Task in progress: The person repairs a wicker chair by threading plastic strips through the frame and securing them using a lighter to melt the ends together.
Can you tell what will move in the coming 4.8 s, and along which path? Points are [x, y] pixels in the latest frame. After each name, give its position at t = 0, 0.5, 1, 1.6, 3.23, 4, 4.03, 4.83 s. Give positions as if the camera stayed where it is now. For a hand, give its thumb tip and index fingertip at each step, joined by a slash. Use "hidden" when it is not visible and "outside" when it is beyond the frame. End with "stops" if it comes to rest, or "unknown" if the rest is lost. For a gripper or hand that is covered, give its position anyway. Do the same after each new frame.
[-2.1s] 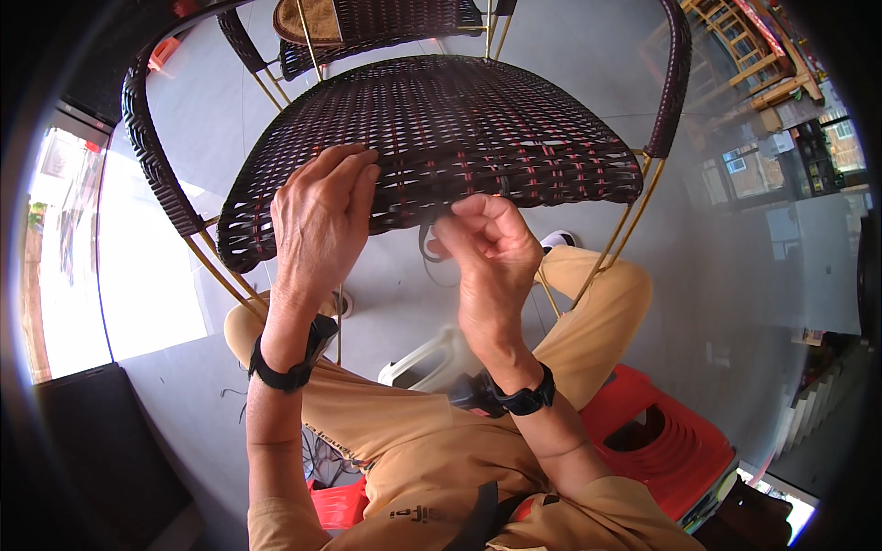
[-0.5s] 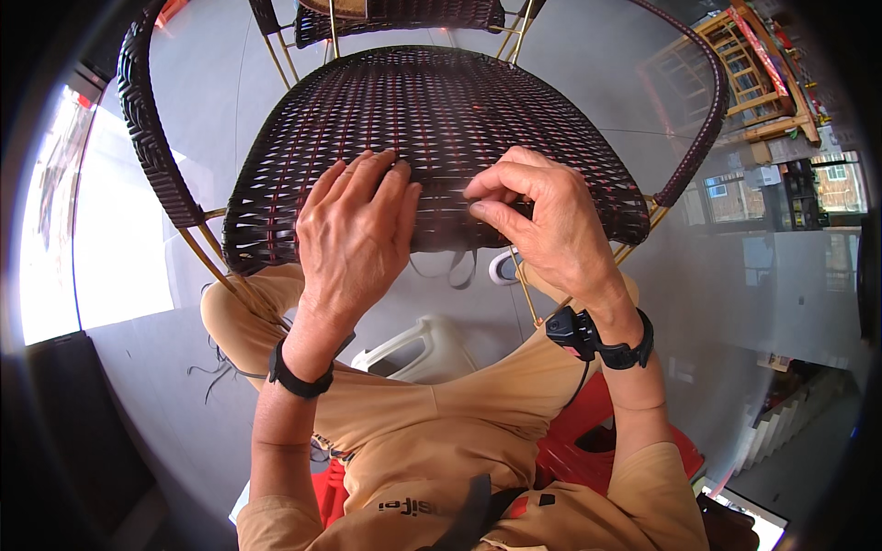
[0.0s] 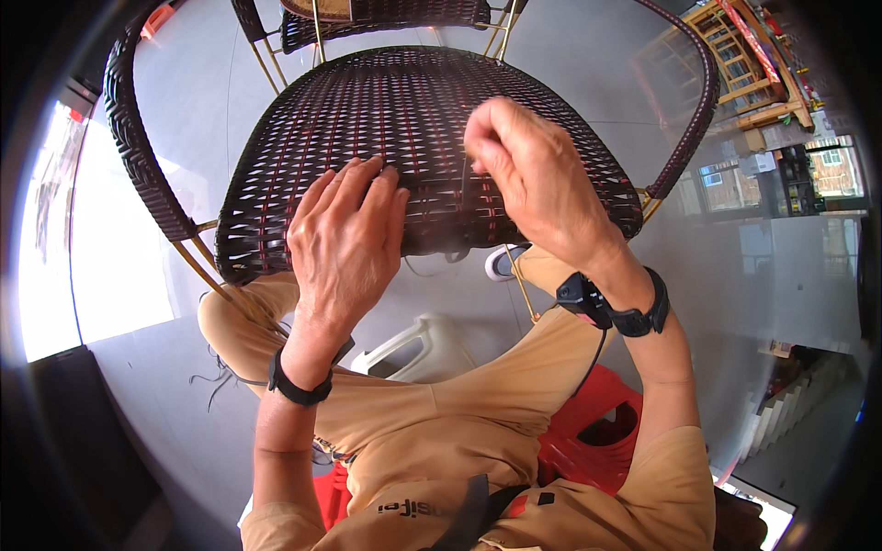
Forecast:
dark brown wicker chair: [425, 142] [431, 147] [449, 156] [453, 149] [471, 158] [468, 153] [468, 153] [433, 131]
dark plastic weaving strip: [464, 176] [461, 155] [436, 138] [407, 136] [444, 119] [445, 130] [446, 136] [450, 260]
left hand: [396, 191]/[387, 173] [396, 191]/[386, 174] [447, 180]/[438, 171] [428, 166]/[407, 174] [460, 145]/[454, 146] [446, 163]/[446, 179] [446, 170]/[447, 186] [435, 238]/[441, 254]
right hand: [474, 143]/[481, 145] [473, 84]/[469, 92] [506, 105]/[502, 78] [474, 144]/[476, 137] [478, 146]/[479, 140] [682, 186]/[702, 175] [692, 186]/[713, 178] [685, 182]/[675, 169]

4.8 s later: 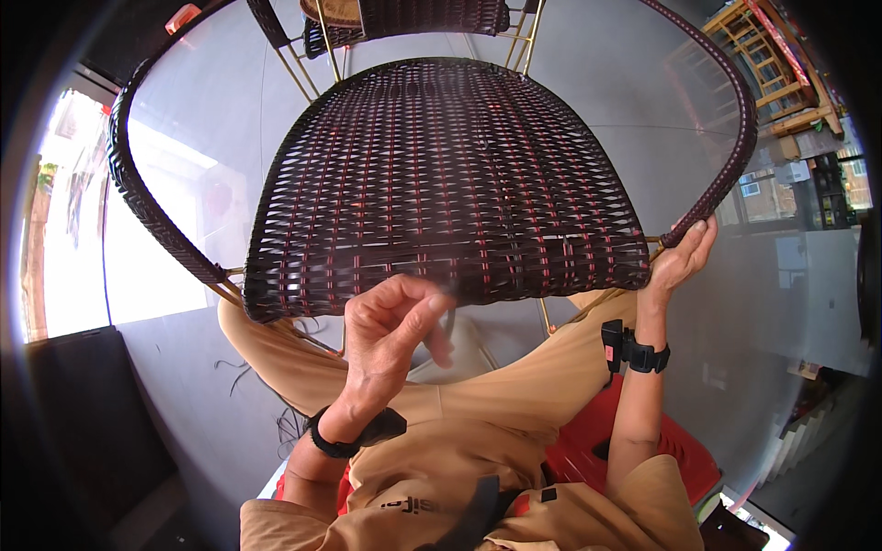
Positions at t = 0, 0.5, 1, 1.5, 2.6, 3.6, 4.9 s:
dark brown wicker chair: [441, 179] [440, 186] [440, 162] [438, 126] [438, 175] stops
dark plastic weaving strip: [449, 310] [438, 306] hidden hidden hidden [457, 277] [441, 294]
metal prying tool with yellow-black handle: hidden hidden hidden hidden outside outside [482, 327]
left hand: [435, 290]/[442, 302] [399, 307]/[411, 310] [170, 176]/[172, 179] [162, 210]/[159, 227] [376, 297]/[369, 238] [442, 289]/[442, 284] [436, 305]/[440, 305]
right hand: [705, 221]/[697, 205] [726, 109]/[718, 106] [714, 110]/[720, 120] [737, 149]/[743, 158] [664, 427]/[666, 417] [689, 544]/[676, 547] [487, 320]/[485, 305]

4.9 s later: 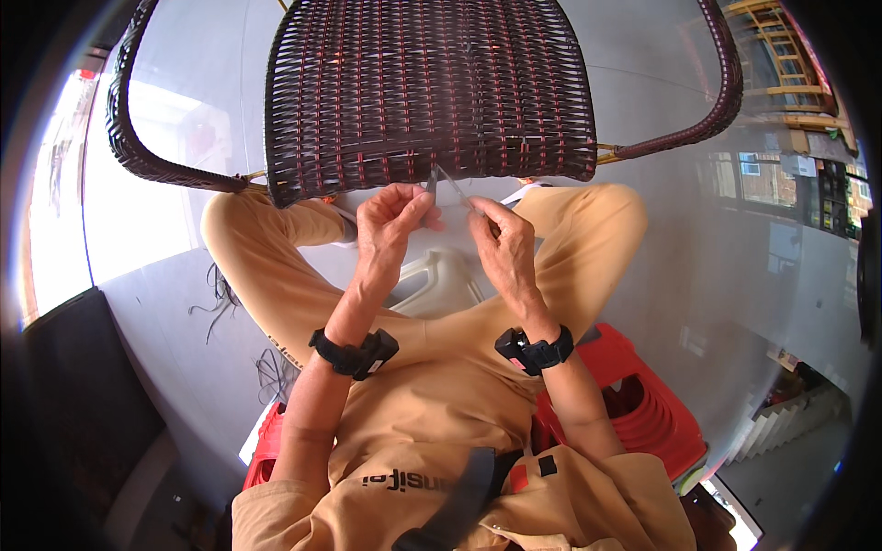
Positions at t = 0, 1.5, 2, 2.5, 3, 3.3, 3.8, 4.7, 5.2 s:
metal prying tool with yellow-black handle: [467, 201] [460, 202] [464, 205] [467, 206] [468, 208] [467, 208] [494, 210] [464, 182] [465, 183]
left hand: [425, 194]/[428, 196] [428, 173]/[428, 180] [426, 169]/[428, 179] [431, 162]/[431, 174] [428, 167]/[428, 172] stops
right hand: [472, 215]/[470, 203] [452, 214]/[457, 190] [454, 213]/[457, 190] [453, 211]/[456, 186] [454, 215]/[458, 189] [454, 215]/[458, 189] [486, 222]/[489, 204] [474, 195]/[468, 176] [473, 192]/[468, 171]

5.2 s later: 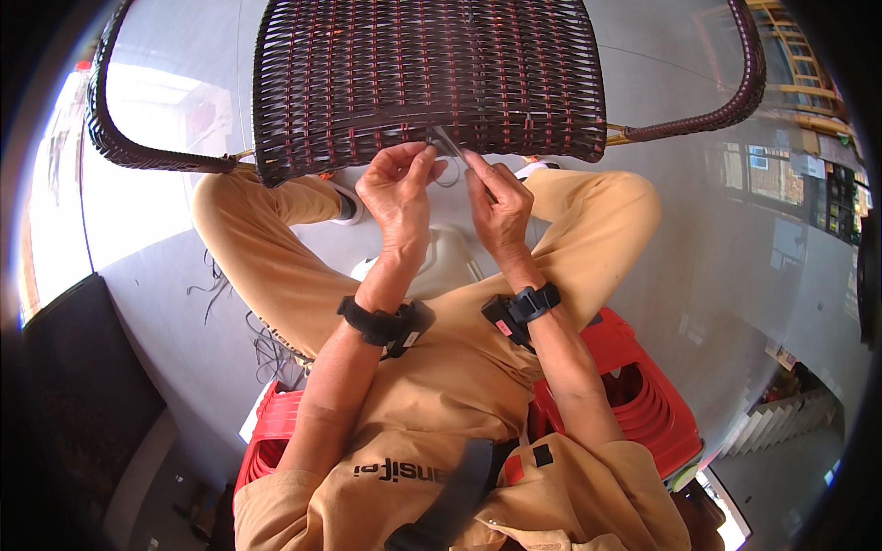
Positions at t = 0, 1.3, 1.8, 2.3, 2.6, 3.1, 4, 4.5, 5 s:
metal prying tool with yellow-black handle: [464, 160] [481, 146] [482, 131] [471, 116] [473, 118] [492, 130] [487, 133] [487, 124] [478, 131]
right hand: [475, 170]/[470, 148] [498, 150]/[493, 140] [503, 129]/[496, 128] [487, 117]/[483, 122] [490, 114]/[487, 126] [522, 133]/[520, 140] [514, 129]/[513, 140] [502, 123]/[520, 141] [491, 129]/[517, 146]

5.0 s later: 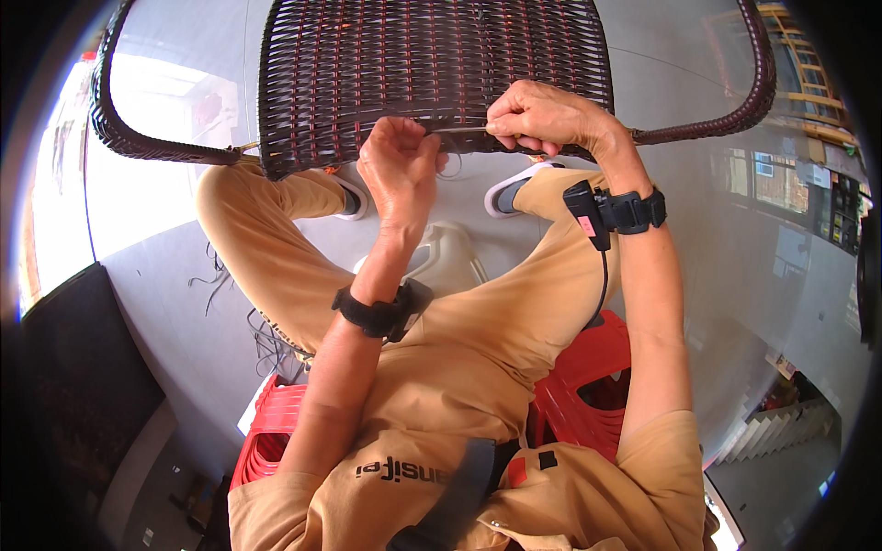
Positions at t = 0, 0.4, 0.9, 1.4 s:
dark plastic weaving strip: [441, 141] [429, 133] [429, 126] [420, 82]
metal prying tool with yellow-black handle: [484, 129] [532, 143] [507, 175] [504, 173]
left hand: [431, 130]/[420, 135] [426, 117]/[419, 104] [418, 97]/[418, 95] [406, 26]/[413, 30]
right hand: [496, 128]/[522, 146] [536, 142]/[538, 169] [513, 177]/[506, 202] [483, 188]/[480, 191]

